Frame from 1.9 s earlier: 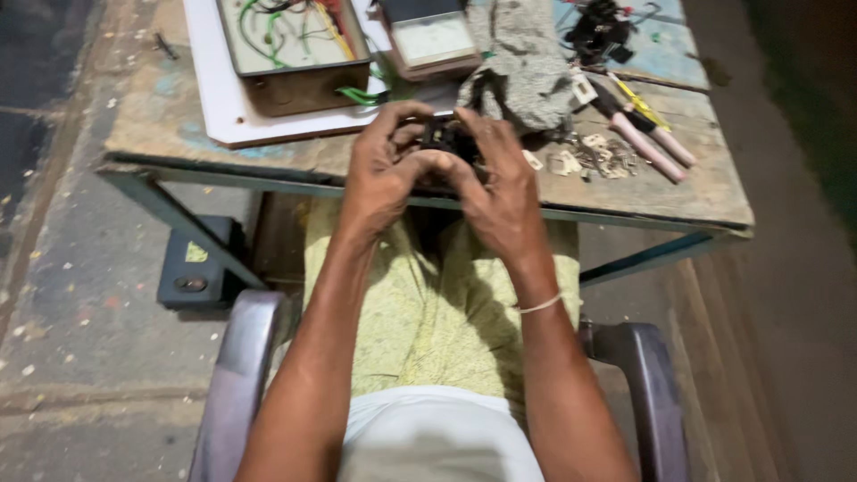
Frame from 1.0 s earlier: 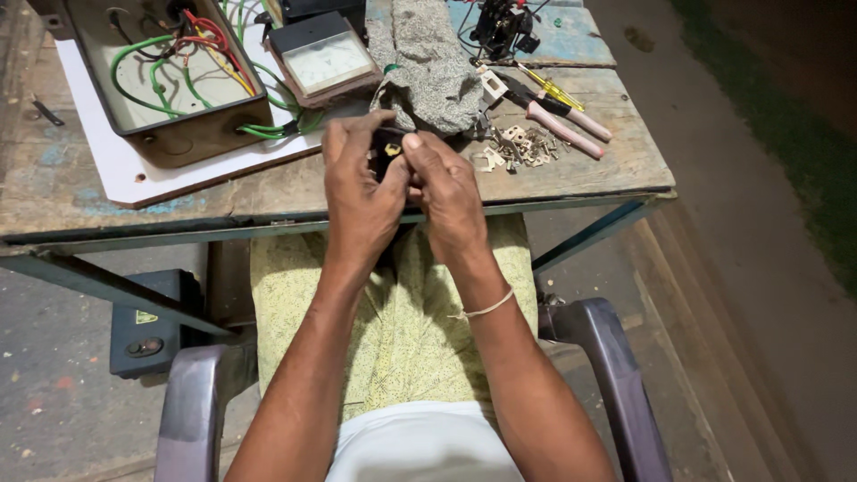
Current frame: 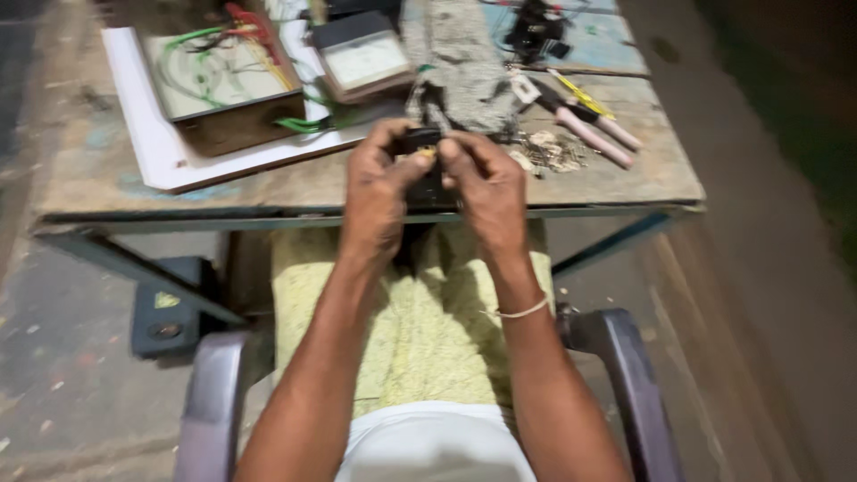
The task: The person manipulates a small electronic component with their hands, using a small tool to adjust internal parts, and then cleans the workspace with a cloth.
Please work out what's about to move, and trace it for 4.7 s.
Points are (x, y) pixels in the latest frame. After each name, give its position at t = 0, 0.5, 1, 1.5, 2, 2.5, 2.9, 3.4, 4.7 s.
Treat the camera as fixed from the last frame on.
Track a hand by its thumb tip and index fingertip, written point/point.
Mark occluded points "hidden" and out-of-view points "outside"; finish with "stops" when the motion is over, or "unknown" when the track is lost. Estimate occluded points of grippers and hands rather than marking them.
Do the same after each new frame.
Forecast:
black plastic switch block with brass contact: (426, 166) (519, 158) (538, 163) (526, 170) (496, 180) (474, 197) (476, 202) (479, 201) (465, 189)
tiny metal fastener: hidden hidden hidden (563, 148) (527, 161) (510, 175) (501, 181) hidden hidden
left hand: (429, 156)/(423, 129) (528, 140)/(524, 131) (546, 147)/(544, 139) (532, 153)/(532, 144) (504, 160)/(503, 147) (479, 185)/(482, 163) (474, 190)/(484, 174) (488, 196)/(492, 183) (489, 200)/(488, 187)
right hand: (446, 142)/(442, 133) (613, 148)/(609, 139) (591, 153)/(598, 151) (575, 142)/(582, 143) (529, 169)/(540, 154) (523, 176)/(509, 161) (512, 185)/(510, 169) (509, 193)/(504, 172) (498, 193)/(499, 181)

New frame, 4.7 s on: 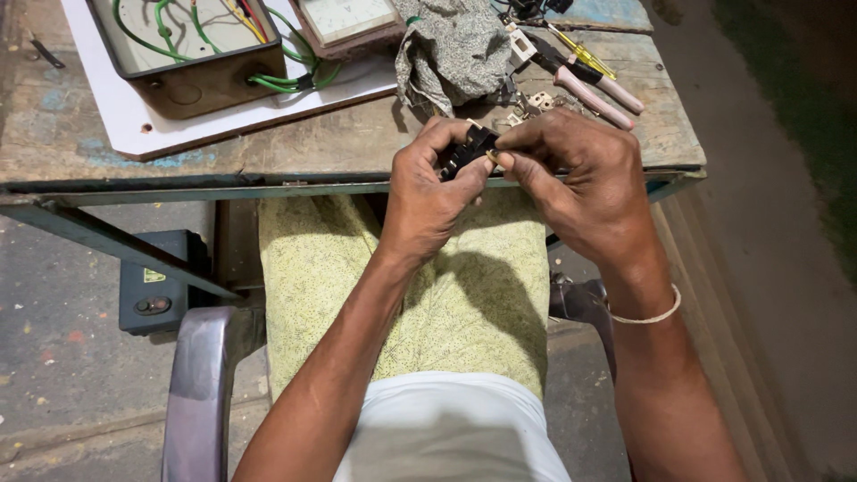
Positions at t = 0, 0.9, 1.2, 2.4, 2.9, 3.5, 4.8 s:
left hand: (492, 163)/(491, 150) (482, 167)/(481, 147) (480, 167)/(481, 150) (474, 180)/(478, 160) (476, 187)/(482, 167) (469, 182)/(478, 161) (473, 184)/(474, 164)
right hand: (503, 155)/(505, 141) (496, 158)/(499, 154) (499, 159)/(495, 151) (495, 175)/(491, 128) (498, 178)/(489, 140) (491, 182)/(479, 144) (491, 176)/(480, 144)

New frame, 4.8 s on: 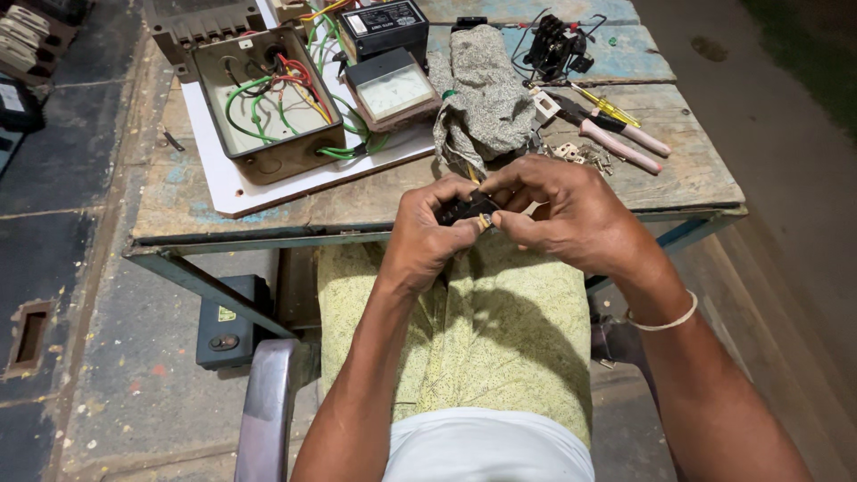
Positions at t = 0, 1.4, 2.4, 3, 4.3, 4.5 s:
left hand: (483, 226)/(484, 209) (486, 233)/(489, 218) (467, 207)/(473, 195) (457, 199)/(474, 194) (455, 198)/(469, 187) (453, 200)/(469, 184)
right hand: (496, 218)/(485, 192) (496, 221)/(496, 198) (476, 215)/(481, 193) (475, 204)/(488, 191) (476, 201)/(486, 185) (472, 207)/(487, 163)

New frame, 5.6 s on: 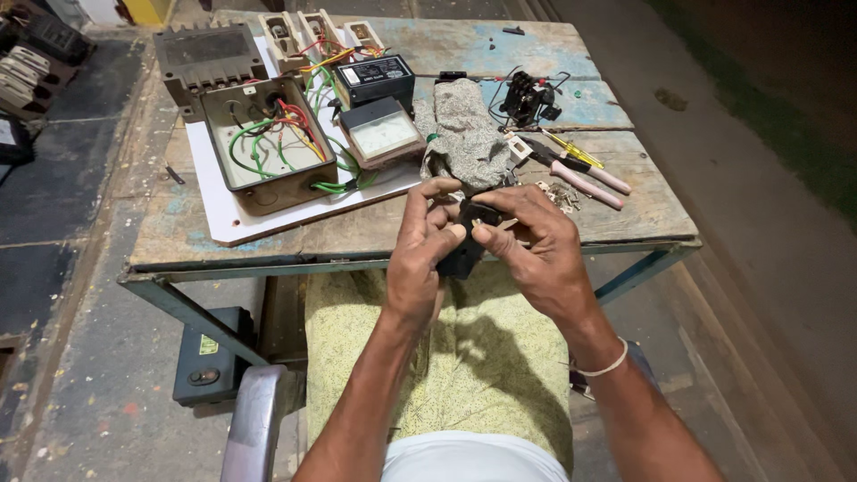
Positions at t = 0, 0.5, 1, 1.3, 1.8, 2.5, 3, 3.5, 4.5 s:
left hand: (453, 237)/(453, 195) (462, 231)/(468, 200) (460, 231)/(468, 205) (463, 230)/(468, 206) (463, 233)/(468, 208) (454, 227)/(460, 198) (464, 233)/(475, 207) (456, 218)/(466, 196) (463, 240)/(452, 199)
right hand: (474, 236)/(472, 203) (479, 229)/(486, 209) (478, 225)/(490, 213) (478, 226)/(491, 216) (476, 226)/(490, 217) (471, 237)/(471, 197) (482, 225)/(476, 209) (493, 214)/(485, 198) (480, 221)/(484, 204)

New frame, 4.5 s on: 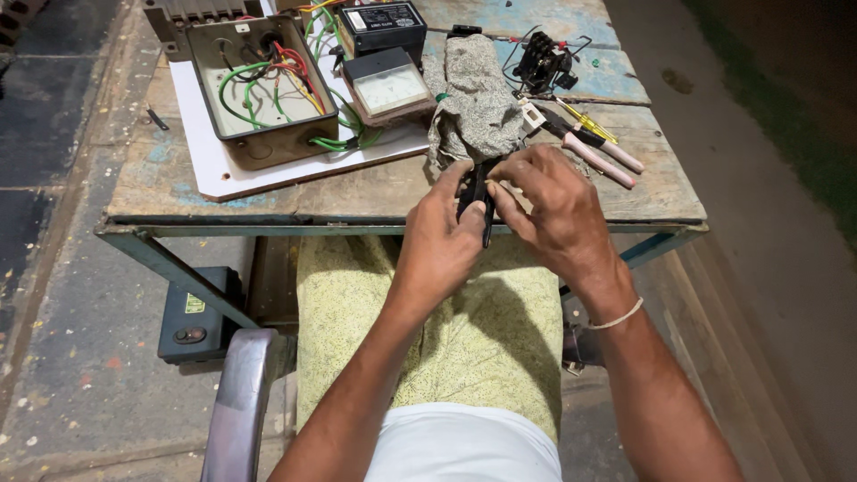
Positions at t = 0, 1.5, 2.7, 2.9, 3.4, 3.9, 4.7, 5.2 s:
black plastic switch block with brass contact: (478, 201) (480, 199) (472, 201) (464, 198) (462, 200) (460, 213) (458, 226) (461, 225)
left hand: (474, 209)/(463, 165) (476, 206)/(477, 163) (471, 211)/(473, 167) (476, 214)/(475, 172) (482, 214)/(475, 172) (460, 197)/(466, 178) (435, 192)/(466, 194) (443, 186)/(475, 196)
right hand: (493, 190)/(499, 172) (494, 184)/(499, 171) (483, 193)/(478, 173) (481, 199)/(476, 176) (478, 199)/(476, 183) (497, 186)/(486, 189) (470, 227)/(467, 187) (478, 208)/(469, 187)

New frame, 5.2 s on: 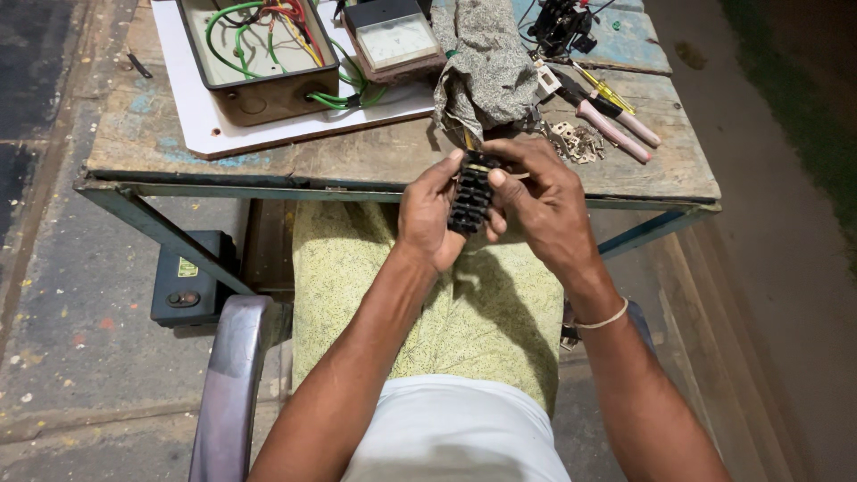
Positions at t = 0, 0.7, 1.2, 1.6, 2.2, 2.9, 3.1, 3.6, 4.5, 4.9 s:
black plastic switch block with brass contact: (471, 194) (469, 178) (470, 178) (468, 177) (473, 176) (499, 177) (503, 171) (506, 162) stops
left hand: (453, 151)/(488, 163) (447, 143)/(470, 183) (440, 145)/(470, 183) (440, 149)/(469, 182) (444, 148)/(476, 174) (515, 210)/(513, 151) (497, 194)/(498, 146) (514, 178)/(502, 137) (507, 185)/(501, 140) (512, 180)/(504, 139)
right hand: (492, 176)/(483, 153) (503, 150)/(471, 163) (506, 154)/(474, 162) (503, 154)/(472, 164) (507, 160)/(474, 149) (545, 181)/(545, 153) (518, 186)/(535, 157) (521, 173)/(540, 163) stops

